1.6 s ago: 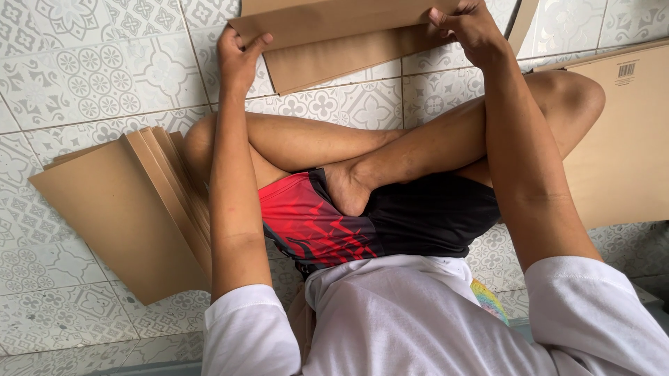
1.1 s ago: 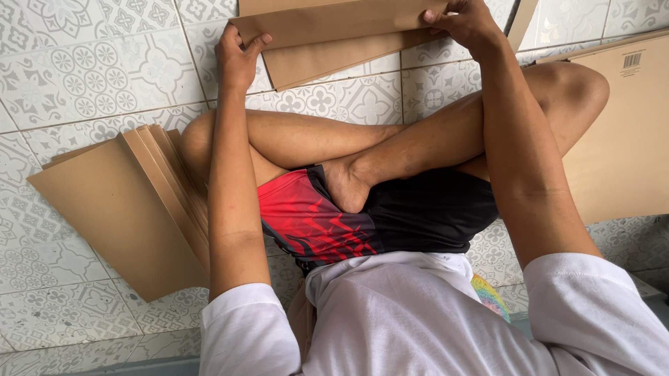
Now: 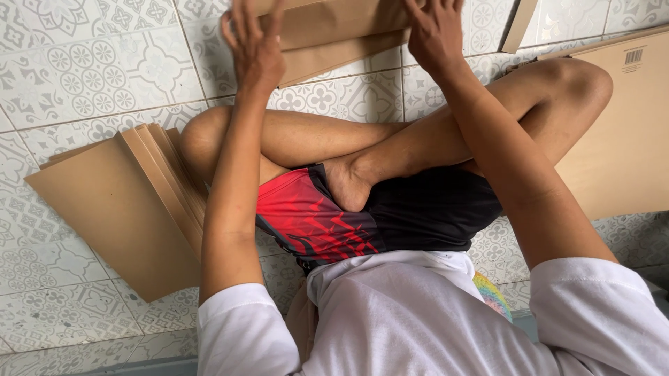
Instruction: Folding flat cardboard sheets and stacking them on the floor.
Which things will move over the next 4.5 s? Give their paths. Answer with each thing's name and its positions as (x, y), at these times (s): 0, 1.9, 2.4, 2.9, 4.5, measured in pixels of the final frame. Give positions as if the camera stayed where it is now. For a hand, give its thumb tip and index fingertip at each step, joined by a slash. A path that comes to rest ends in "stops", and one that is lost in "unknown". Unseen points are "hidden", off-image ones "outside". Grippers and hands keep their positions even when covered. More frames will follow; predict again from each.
brown cardboard sheet with folded edge: (334, 17) (347, 16) (353, 17) (359, 22) (360, 19)
left hand: (271, 37)/outside (271, 38)/(243, 17) (276, 43)/outside (325, 40)/(316, 5) (307, 44)/outside
right hand: (422, 14)/outside outside (419, 6)/(416, 4) (386, 25)/outside (409, 31)/outside

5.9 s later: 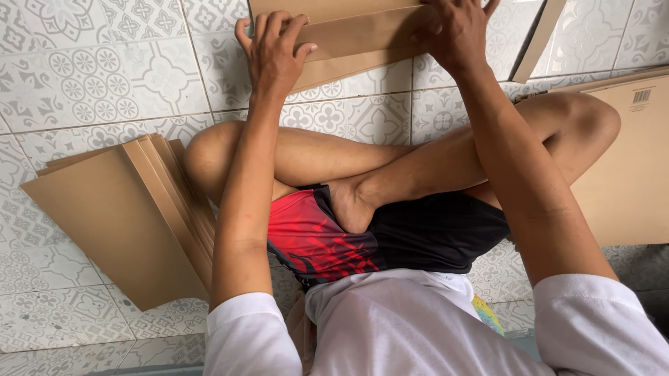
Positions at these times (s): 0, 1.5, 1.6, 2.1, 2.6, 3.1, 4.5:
brown cardboard sheet with folded edge: (361, 21) (357, 41) (357, 41) (364, 39) (336, 36) (370, 45) (330, 34)
left hand: (313, 42)/(303, 19) (310, 77)/(317, 56) (313, 77)/(318, 55) (340, 92)/(341, 58) (410, 61)/(400, 18) (340, 51)/(318, 21) (297, 54)/(273, 17)
right hand: (416, 34)/(410, 12) (412, 60)/(393, 38) (413, 64)/(394, 39) (392, 101)/(400, 46) (390, 101)/(400, 41) (391, 98)/(404, 39) unknown

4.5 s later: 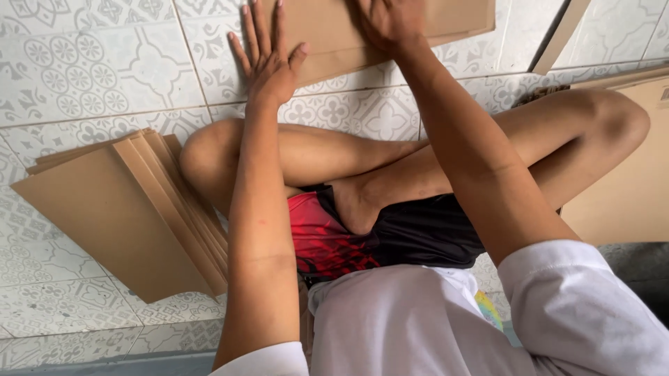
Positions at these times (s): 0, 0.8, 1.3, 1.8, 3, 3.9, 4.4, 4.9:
brown cardboard sheet with folded edge: (340, 21) (366, 24) (363, 34) (350, 46) (377, 208) (312, 299) (186, 326) (90, 346)
left hand: (304, 45)/(276, 4) (299, 40)/(271, 0) (302, 67)/(280, 31) (310, 60)/(265, 61) (286, 149)/(270, 94) (265, 193)/(257, 177) unknown

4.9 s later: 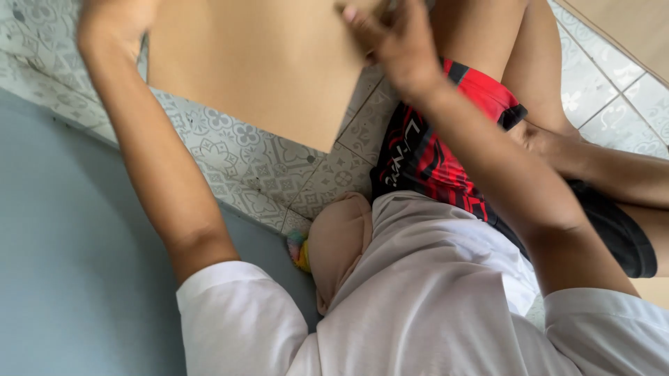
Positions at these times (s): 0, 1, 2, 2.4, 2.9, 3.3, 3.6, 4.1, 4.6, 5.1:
brown cardboard sheet with folded edge: (261, 57) (271, 18) outside stops
flat brown cardboard sheet: (627, 26) (627, 26) (627, 26) outside outside outside outside outside outside outside
left hand: outside (225, 2)/outside outside outside outside outside outside outside outside outside
right hand: (347, 17)/(354, 4) (325, 21)/outside unknown

